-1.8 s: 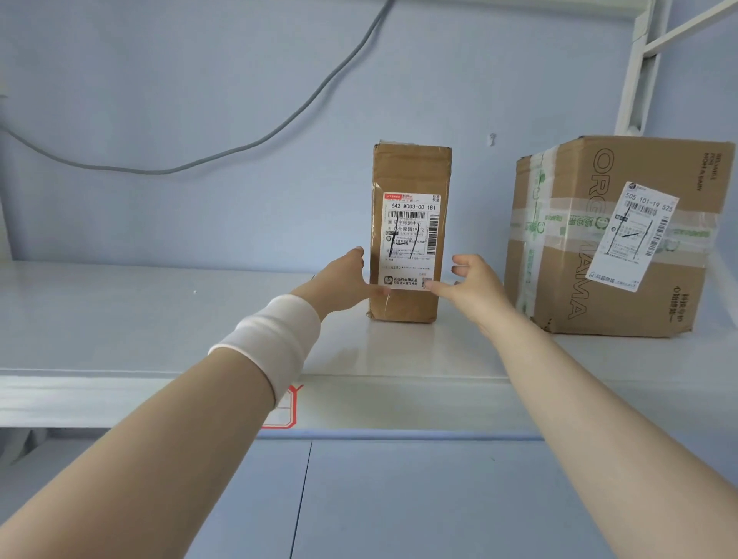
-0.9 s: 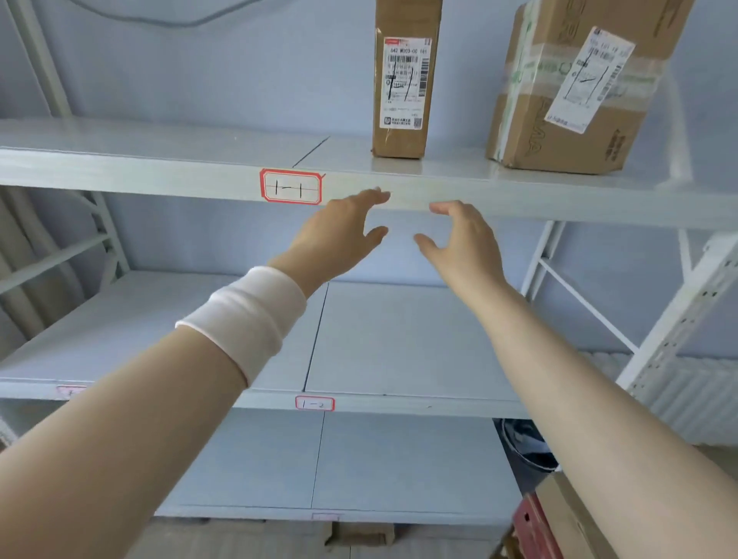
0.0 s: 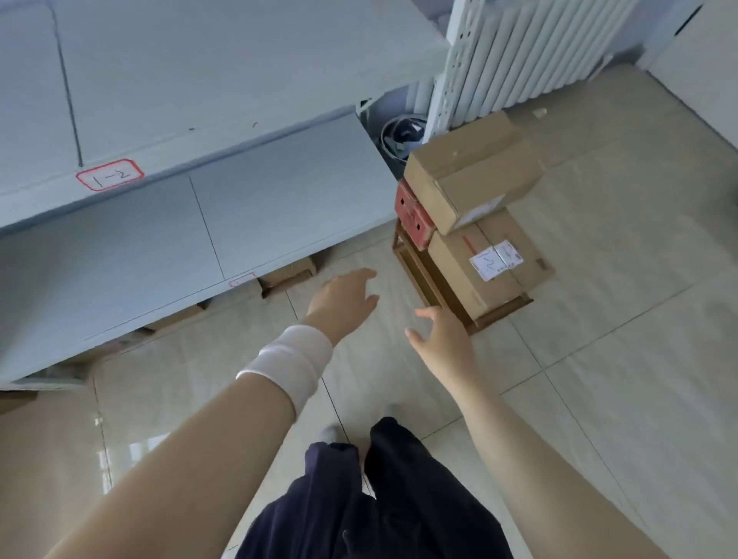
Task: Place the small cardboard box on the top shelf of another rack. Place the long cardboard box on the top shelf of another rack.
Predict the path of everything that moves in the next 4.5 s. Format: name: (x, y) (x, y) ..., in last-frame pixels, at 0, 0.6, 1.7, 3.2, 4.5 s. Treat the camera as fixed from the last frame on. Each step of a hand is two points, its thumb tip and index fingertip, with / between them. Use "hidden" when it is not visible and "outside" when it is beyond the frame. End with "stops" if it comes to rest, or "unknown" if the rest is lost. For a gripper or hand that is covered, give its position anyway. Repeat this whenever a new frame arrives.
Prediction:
long cardboard box: (473, 172) (473, 172) (473, 172) (538, 144) (563, 106)
left hand: (375, 291)/(374, 267) (461, 278)/(462, 269) (483, 153)/(475, 144) (533, 131)/(518, 110) (538, 130)/(529, 109)
right hand: (406, 326)/(415, 307) (480, 291)/(487, 287) (516, 196)/(516, 213) (541, 153)/(560, 193) (572, 137)/(597, 117)

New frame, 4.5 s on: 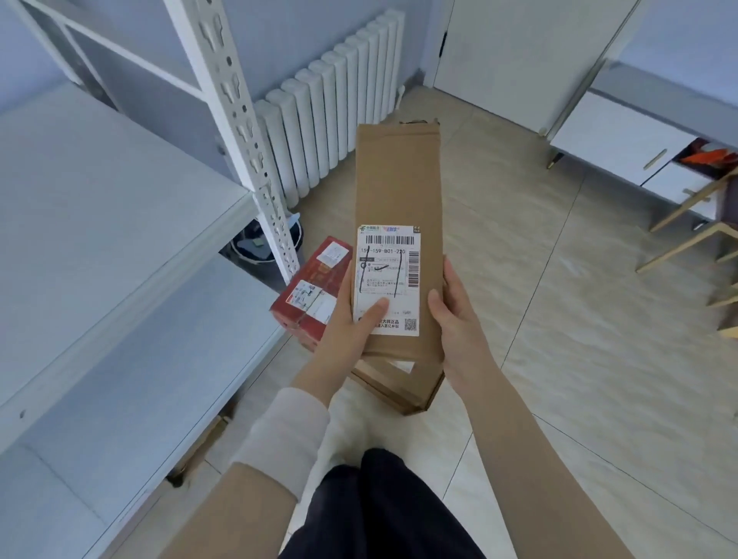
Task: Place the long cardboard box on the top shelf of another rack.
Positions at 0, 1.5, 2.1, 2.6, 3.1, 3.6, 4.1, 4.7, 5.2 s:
long cardboard box: (398, 242) outside hidden hidden hidden hidden hidden hidden hidden
left hand: (388, 298)/(366, 267) outside unknown
right hand: (425, 293)/(436, 257) outside unknown

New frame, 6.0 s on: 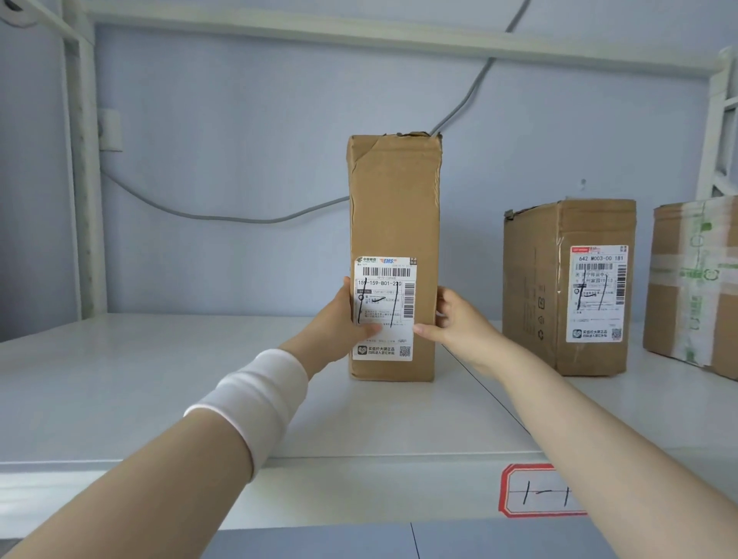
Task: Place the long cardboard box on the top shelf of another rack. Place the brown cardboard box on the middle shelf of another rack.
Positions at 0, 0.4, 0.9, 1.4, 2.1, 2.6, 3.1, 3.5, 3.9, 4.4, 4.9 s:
left hand: (376, 327)/(369, 288) (378, 338)/(367, 311) (389, 372)/(371, 323) (590, 484)/(528, 386) outside unknown
right hand: (412, 332)/(418, 290) (409, 331)/(420, 295) (443, 359)/(462, 318) (666, 486)/(660, 408) outside unknown

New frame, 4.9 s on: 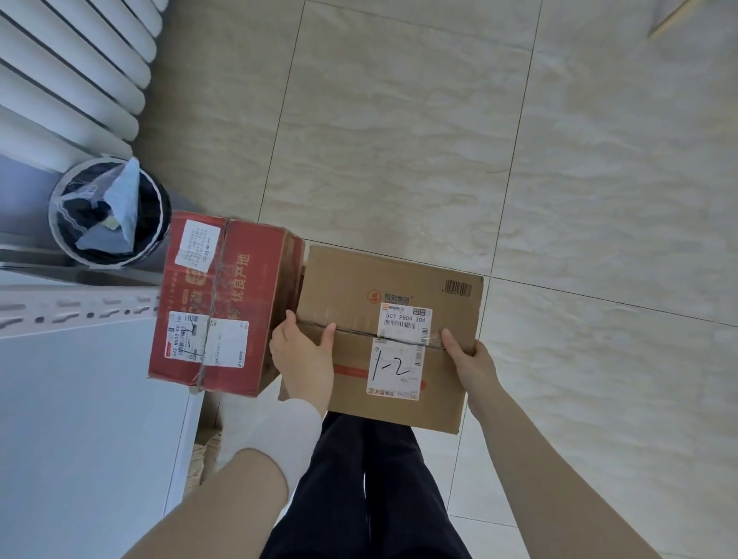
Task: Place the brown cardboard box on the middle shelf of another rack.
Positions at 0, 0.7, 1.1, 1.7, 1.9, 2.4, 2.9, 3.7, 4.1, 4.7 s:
brown cardboard box marked 1-2: (384, 337) (422, 395) (446, 545) outside outside outside outside outside outside hidden
left hand: (329, 319)/(284, 308) (321, 439)/(243, 413) outside outside unknown
right hand: (442, 330)/(453, 336) (563, 424)/(572, 382) outside/(642, 505) outside unknown

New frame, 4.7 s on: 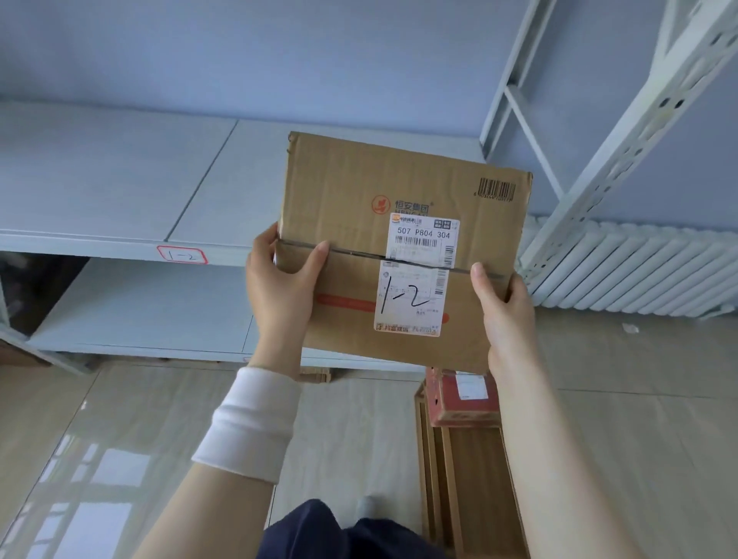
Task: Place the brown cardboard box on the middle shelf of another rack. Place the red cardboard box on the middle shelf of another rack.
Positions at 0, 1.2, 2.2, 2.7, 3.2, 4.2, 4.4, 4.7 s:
brown cardboard box marked 1-2: (399, 252) (400, 170) (393, 155) (404, 166) stops
left hand: (323, 242)/(285, 223) (364, 142)/(343, 131) (362, 154)/(342, 142) (356, 164)/(327, 151) (366, 227)/(348, 203) (507, 438)/(517, 415) (511, 422)/(515, 402) (513, 408)/(513, 388)
right hand: (473, 260)/(479, 260) (450, 156)/(465, 148) (443, 164)/(460, 150) (444, 177)/(473, 170) (417, 245)/(450, 237) (524, 480)/(552, 491) (540, 458)/(565, 473) (562, 441)/(585, 450)

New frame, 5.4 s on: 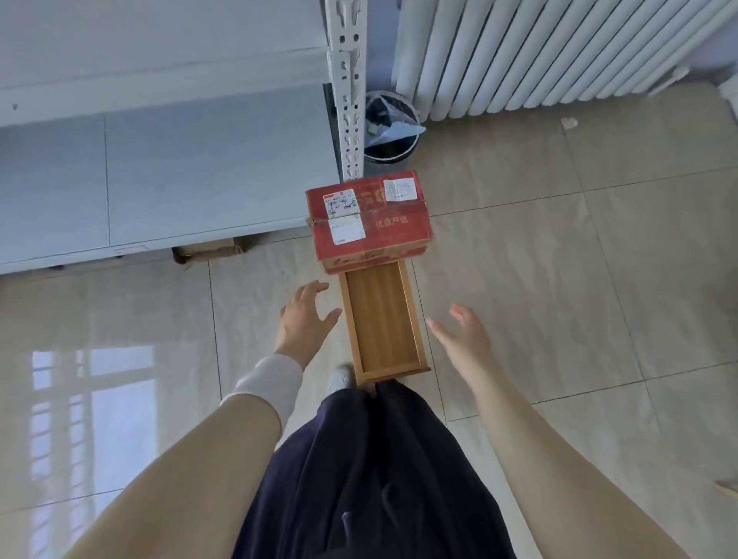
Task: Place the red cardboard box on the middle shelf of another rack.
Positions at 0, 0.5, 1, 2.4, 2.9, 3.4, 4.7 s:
red cardboard box: (369, 219) (369, 219) (370, 219) (349, 351) (327, 438) (250, 546) outside
left hand: (339, 307)/(326, 284) (333, 304)/(318, 281) (331, 235)/(302, 234) (273, 364)/(270, 380) (232, 484)/(233, 497) outside outside
right hand: (428, 316)/(450, 300) (402, 302)/(426, 284) (418, 209)/(440, 206) (403, 333)/(410, 332) (387, 439)/(399, 427) outside/(322, 543) outside

